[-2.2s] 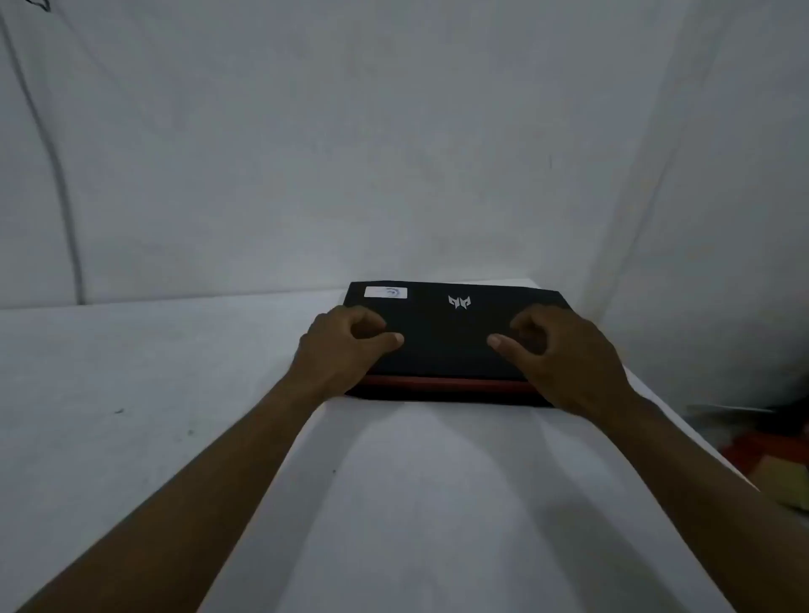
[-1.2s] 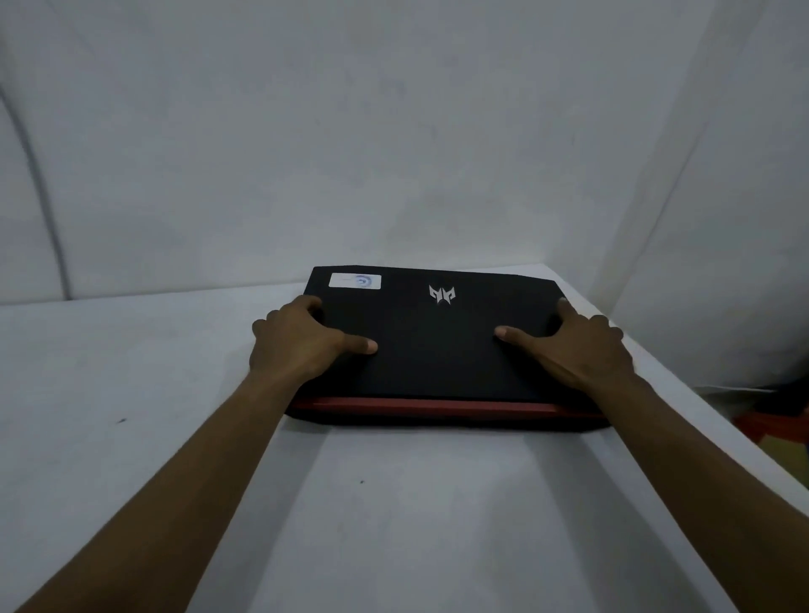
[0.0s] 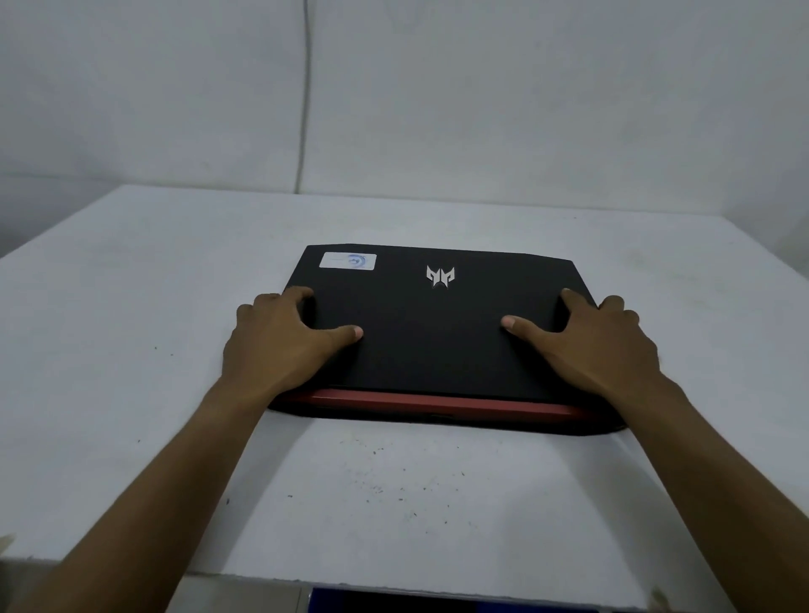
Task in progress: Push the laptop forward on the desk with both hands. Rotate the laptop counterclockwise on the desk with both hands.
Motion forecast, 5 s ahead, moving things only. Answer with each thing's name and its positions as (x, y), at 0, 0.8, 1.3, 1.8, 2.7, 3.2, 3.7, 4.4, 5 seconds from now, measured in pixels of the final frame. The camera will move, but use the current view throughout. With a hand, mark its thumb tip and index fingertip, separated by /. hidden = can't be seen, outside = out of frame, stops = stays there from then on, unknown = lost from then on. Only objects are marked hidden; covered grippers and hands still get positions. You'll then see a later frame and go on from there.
black laptop with red hinge: (441, 330) (450, 326) (461, 336) (453, 353) (451, 332) (430, 333) (426, 340) (445, 346) (458, 366)
left hand: (359, 322)/(310, 286) (382, 310)/(351, 293) (350, 272)/(341, 280) (361, 309)/(321, 310) (410, 292)/(370, 258) (384, 284)/(375, 249) (361, 267)/(357, 254) (361, 280)/(364, 264) (352, 343)/(357, 320)
right hand: (510, 312)/(564, 294) (523, 276)/(559, 266) (545, 298)/(610, 300) (568, 327)/(631, 333) (518, 278)/(557, 288) (502, 304)/(550, 346) (452, 258)/(474, 235) (479, 251)/(505, 240) (527, 274)/(566, 266)

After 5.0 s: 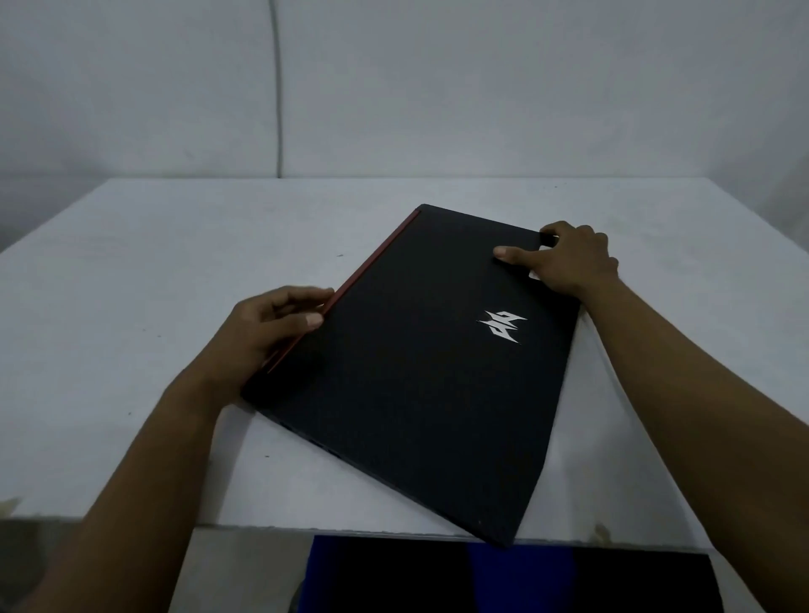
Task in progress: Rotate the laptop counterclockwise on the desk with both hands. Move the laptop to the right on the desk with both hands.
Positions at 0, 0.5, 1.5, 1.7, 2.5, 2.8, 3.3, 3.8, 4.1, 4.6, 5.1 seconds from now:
black laptop with red hinge: (430, 336) (431, 333) (429, 334) (427, 336) (424, 338) (419, 356) (411, 372) stops
left hand: (320, 317)/(328, 295) (295, 301)/(300, 308) (338, 253)/(325, 267) (389, 258)/(373, 266) (567, 255)/(525, 233) (588, 287)/(551, 248) (594, 324)/(567, 270) (597, 330)/(570, 275) (598, 330)/(572, 275) (598, 331)/(571, 276) (578, 314)/(560, 281)
right hand: (496, 244)/(540, 235) (502, 243)/(542, 234) (557, 295)/(623, 330) (559, 288)/(615, 319) (601, 278)/(631, 258) (605, 279)/(635, 264) (607, 282)/(639, 271) (606, 280)/(640, 268) (606, 281)/(639, 269) (605, 281)/(639, 268) (602, 271)/(629, 260)

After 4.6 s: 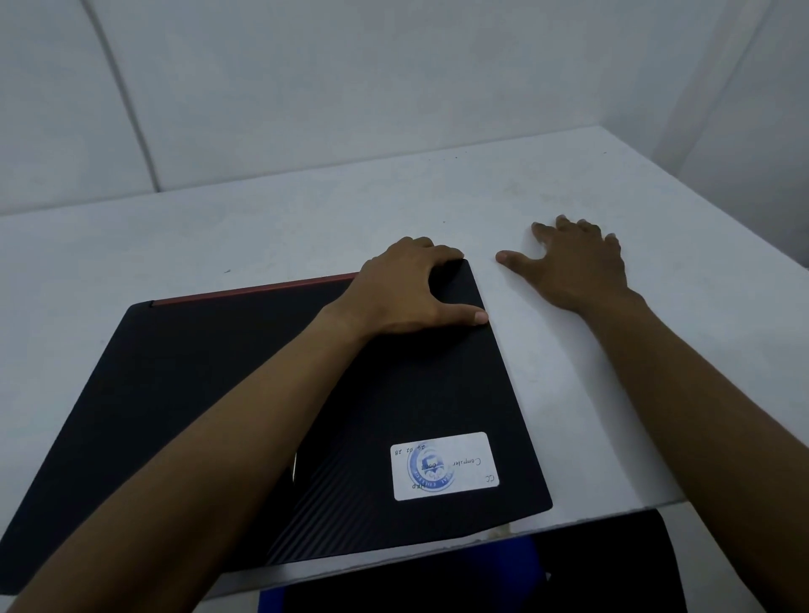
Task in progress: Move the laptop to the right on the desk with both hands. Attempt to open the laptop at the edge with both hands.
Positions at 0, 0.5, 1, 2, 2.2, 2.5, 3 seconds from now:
black laptop with red hinge: (291, 402) (291, 402) (291, 402) (269, 412) (269, 414) (271, 419) (280, 409)
left hand: (487, 311)/(464, 255) (467, 297)/(453, 263) (182, 299)/(184, 281) (150, 310)/(144, 312) (150, 312)/(136, 316) (149, 317)/(127, 324) (173, 308)/(161, 313)
right hand: (503, 252)/(539, 232) (496, 244)/(525, 226) (251, 305)/(271, 265) (116, 347)/(192, 317) (113, 350)/(190, 317) (113, 357)/(190, 323) (158, 344)/(200, 310)

